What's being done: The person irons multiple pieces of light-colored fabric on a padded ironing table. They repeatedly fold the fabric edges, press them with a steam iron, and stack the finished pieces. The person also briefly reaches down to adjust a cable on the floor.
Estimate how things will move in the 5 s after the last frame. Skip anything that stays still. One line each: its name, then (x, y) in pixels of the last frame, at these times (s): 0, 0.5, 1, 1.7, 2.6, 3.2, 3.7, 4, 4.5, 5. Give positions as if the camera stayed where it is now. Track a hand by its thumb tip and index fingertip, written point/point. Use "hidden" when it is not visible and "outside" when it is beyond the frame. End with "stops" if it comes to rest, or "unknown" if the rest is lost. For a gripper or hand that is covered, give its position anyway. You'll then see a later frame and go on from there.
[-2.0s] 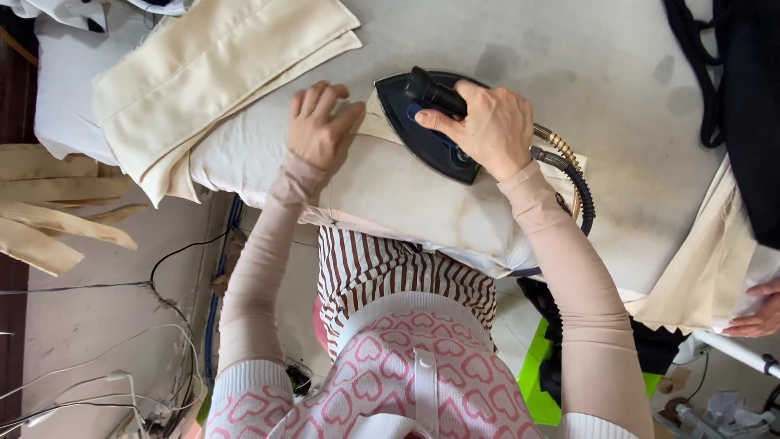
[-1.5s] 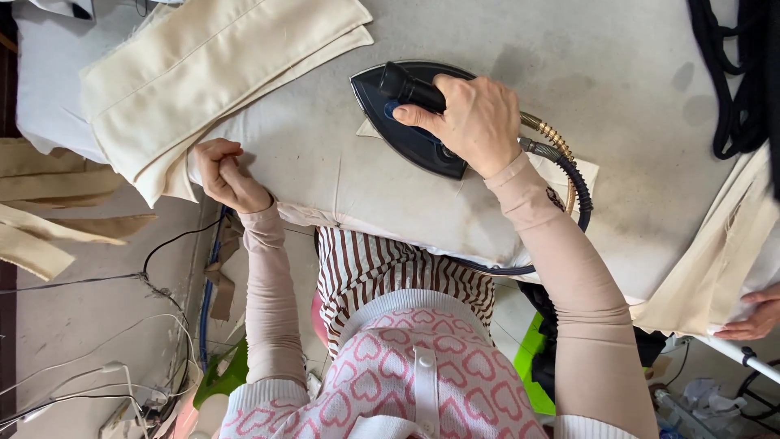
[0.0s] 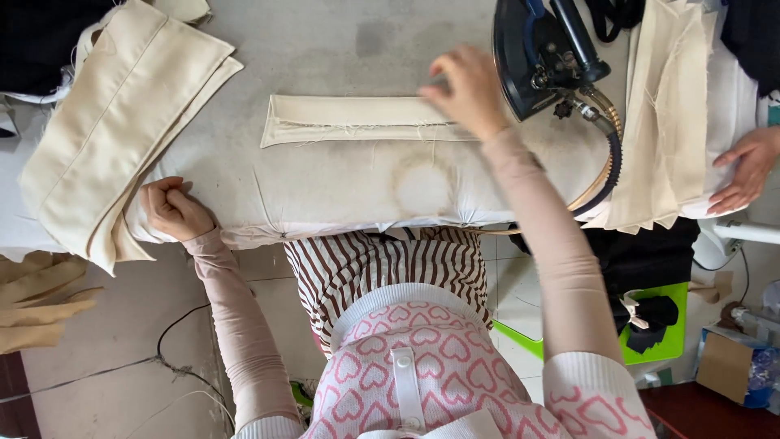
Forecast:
dark steam iron: (542, 51) (542, 51) (542, 51) (528, 58) (532, 55) (536, 54) (427, 96) (413, 53) outside (348, 120)
cream fabric collar piece: (378, 118) (458, 70) (687, 90) hidden hidden hidden hidden hidden hidden hidden
cream fabric collar piece: (119, 116) (119, 116) (119, 116) (112, 137) (387, 72) (405, 69) (397, 67) stops
left hand: (170, 198)/(184, 184) (168, 198)/(182, 187) (175, 201)/(188, 184) (192, 115)/(160, 80) (447, 27)/(446, 20) (370, 142)/(360, 107) (365, 148)/(356, 162) (353, 155)/(351, 164) (224, 196)/(200, 178) (225, 200)/(207, 180)
right hand: (425, 87)/(437, 72) (501, 72)/(513, 66) (663, 120)/(676, 120) (544, 8)/(572, 0) (537, 16)/(554, 14) (559, 22)/(567, 45) (414, 89)/(449, 85) (397, 29)/(427, 40) outside (340, 138)/(365, 109)

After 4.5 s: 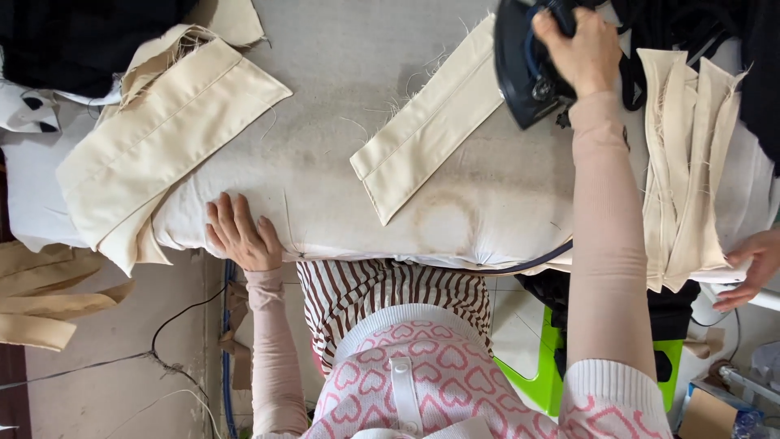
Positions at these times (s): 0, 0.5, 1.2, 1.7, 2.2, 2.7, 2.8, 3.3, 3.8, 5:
dark steam iron: (533, 61) (392, 161) (396, 187) (402, 201) (425, 187) (537, 79) (565, 82) (619, 104) stops
cream fabric collar piece: (441, 112) (441, 112) (441, 112) (441, 112) (441, 112) (441, 112) (441, 112) (447, 126) (445, 139) (414, 148)
left hand: (258, 216)/(237, 196) (259, 220)/(243, 198) (260, 222)/(244, 196) (262, 222)/(245, 195) (261, 222)/(245, 195) (253, 224)/(239, 199) (252, 219)/(236, 199) (397, 214)/(398, 213) (372, 227)/(381, 226) (373, 175)/(368, 178)
right hand: (534, 19)/(564, 32) (380, 176)/(405, 150) (387, 227)/(414, 198) (402, 241)/(427, 207) (419, 209)/(442, 179) (546, 17)/(574, 22) (589, 18)/(615, 30) (652, 66)/(680, 58) (491, 135)/(494, 123) (458, 172)/(464, 153)

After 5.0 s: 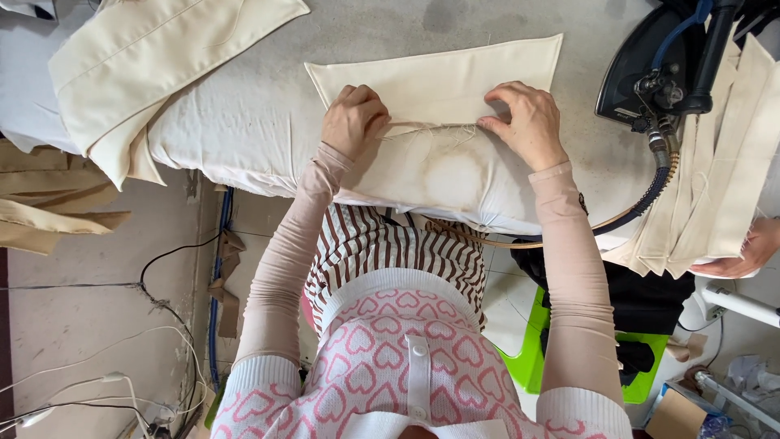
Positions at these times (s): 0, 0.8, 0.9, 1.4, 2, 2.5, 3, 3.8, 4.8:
cream fabric collar piece: (436, 85) (437, 86) (436, 85) (444, 121) (436, 104) (439, 88) (440, 97) (428, 98) (436, 100)
left hand: (388, 113)/(383, 116) (397, 138)/(385, 122) (388, 134)/(385, 123) (375, 119)/(379, 119) (360, 70)/(367, 68) (413, 69)/(432, 33) (436, 95)/(428, 92) (455, 123)/(447, 94) (495, 151)/(505, 91)
right hand: (478, 120)/(488, 99) (491, 107)/(489, 102) (493, 106)/(490, 103) (519, 106)/(512, 107) (496, 90)/(497, 80) (503, 69)/(502, 67) (526, 85)/(514, 96) (525, 117)/(521, 98) (694, 28)/(728, 35)

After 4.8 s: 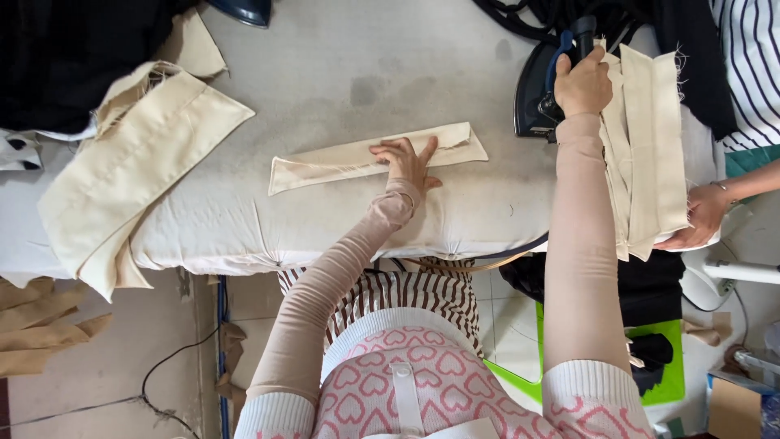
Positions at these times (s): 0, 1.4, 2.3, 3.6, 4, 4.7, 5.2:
dark steam iron: (551, 88) (446, 142) (453, 146) (394, 150) (335, 151) (312, 148) (319, 155)
cream fabric collar piece: (380, 156) (375, 162) (361, 157) (359, 162) (311, 170) (411, 149) (411, 149)
left hand: (443, 185)/(436, 135) (312, 160)/(316, 153) (281, 160)/(285, 155) (285, 156)/(269, 153) (277, 163)/(258, 151) (167, 227)/(165, 210) (168, 240)/(160, 211)
right hand: (569, 53)/(597, 52) (426, 139)/(453, 128) (432, 134)/(456, 130) (392, 153)/(413, 139) (320, 154)/(347, 132) (279, 158)/(312, 140) (281, 158)/(318, 138)

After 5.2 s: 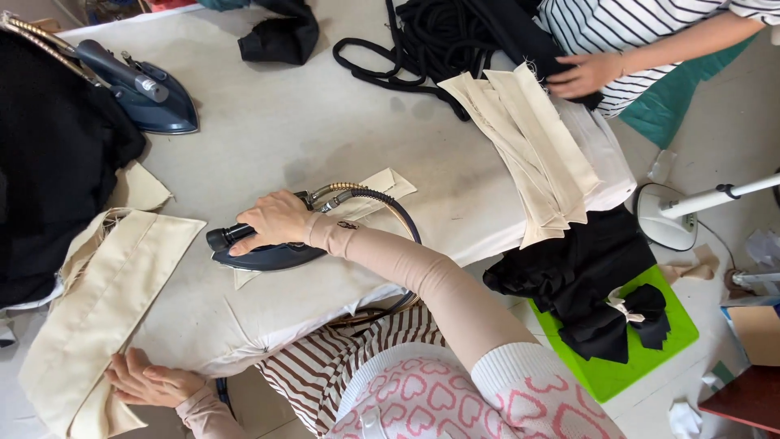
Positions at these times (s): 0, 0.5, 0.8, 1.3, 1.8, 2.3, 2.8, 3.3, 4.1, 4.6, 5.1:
dark steam iron: (266, 241) (265, 248) (257, 255) (322, 222) (420, 158) (417, 145) (429, 142) (429, 142) (415, 152) (411, 156) (416, 151)
cream fabric collar piece: (353, 205) (353, 205) (353, 205) (353, 205) (353, 205) (353, 205) (319, 217) (551, 130) hidden hidden hidden
cream fabric collar piece: (107, 305) (107, 305) (107, 305) (107, 305) (107, 305) (107, 305) (107, 305) (107, 305) (107, 305) (108, 314) (278, 209)
left hand: (145, 372)/(133, 348) (156, 368)/(131, 350) (157, 371)/(136, 351) (158, 366)/(142, 349) (157, 366)/(140, 349) (152, 365)/(137, 350) (156, 366)/(138, 351) (156, 364)/(141, 352) (157, 351)/(132, 349) (174, 275)/(178, 276) (312, 152)/(311, 155)
right hand: (233, 256)/(263, 228) (232, 260)/(258, 237) (231, 255)/(271, 229) (306, 208)/(338, 200) (412, 131)/(444, 141) (399, 134)/(403, 133) (365, 164)/(376, 157) (560, 145)/(571, 149) (429, 123)/(438, 103) (417, 119)/(434, 106) (420, 115)/(433, 107)

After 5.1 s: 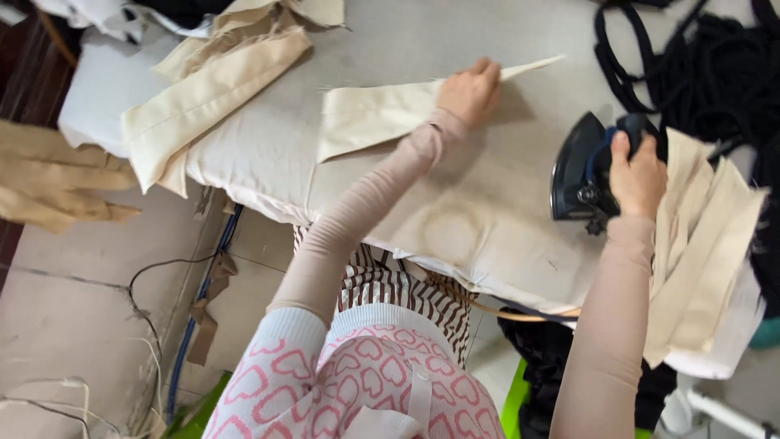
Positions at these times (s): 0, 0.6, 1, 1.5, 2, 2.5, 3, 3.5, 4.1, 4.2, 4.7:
dark steam iron: (592, 168) (603, 168) (598, 161) (475, 120) (591, 106) (456, 119) (385, 127) (393, 145) (554, 134) (582, 146) (621, 168)
cream fabric collar piece: (420, 107) (479, 127) (473, 126) (466, 113) (466, 113) (466, 113) (466, 113) (466, 113) (466, 113) (466, 113) (471, 120)
left hand: (495, 82)/(491, 84) (405, 173)/(405, 137) (399, 184)/(393, 145) (279, 153)/(264, 128) (282, 149)/(263, 125) (274, 155)/(260, 132) (229, 163)/(234, 133) (200, 182)/(201, 163) (246, 186)/(250, 173) (283, 184)/(286, 172) (411, 165)/(411, 167)
right hand: (624, 136)/(639, 138) (630, 134)/(625, 152) (619, 154)/(623, 157) (457, 112)/(482, 116) (605, 71)/(626, 91) (453, 132)/(476, 122) (368, 150)/(402, 139) (376, 175)/(408, 159) (592, 92)/(613, 103) (615, 100)/(634, 124) (641, 143)/(670, 134)

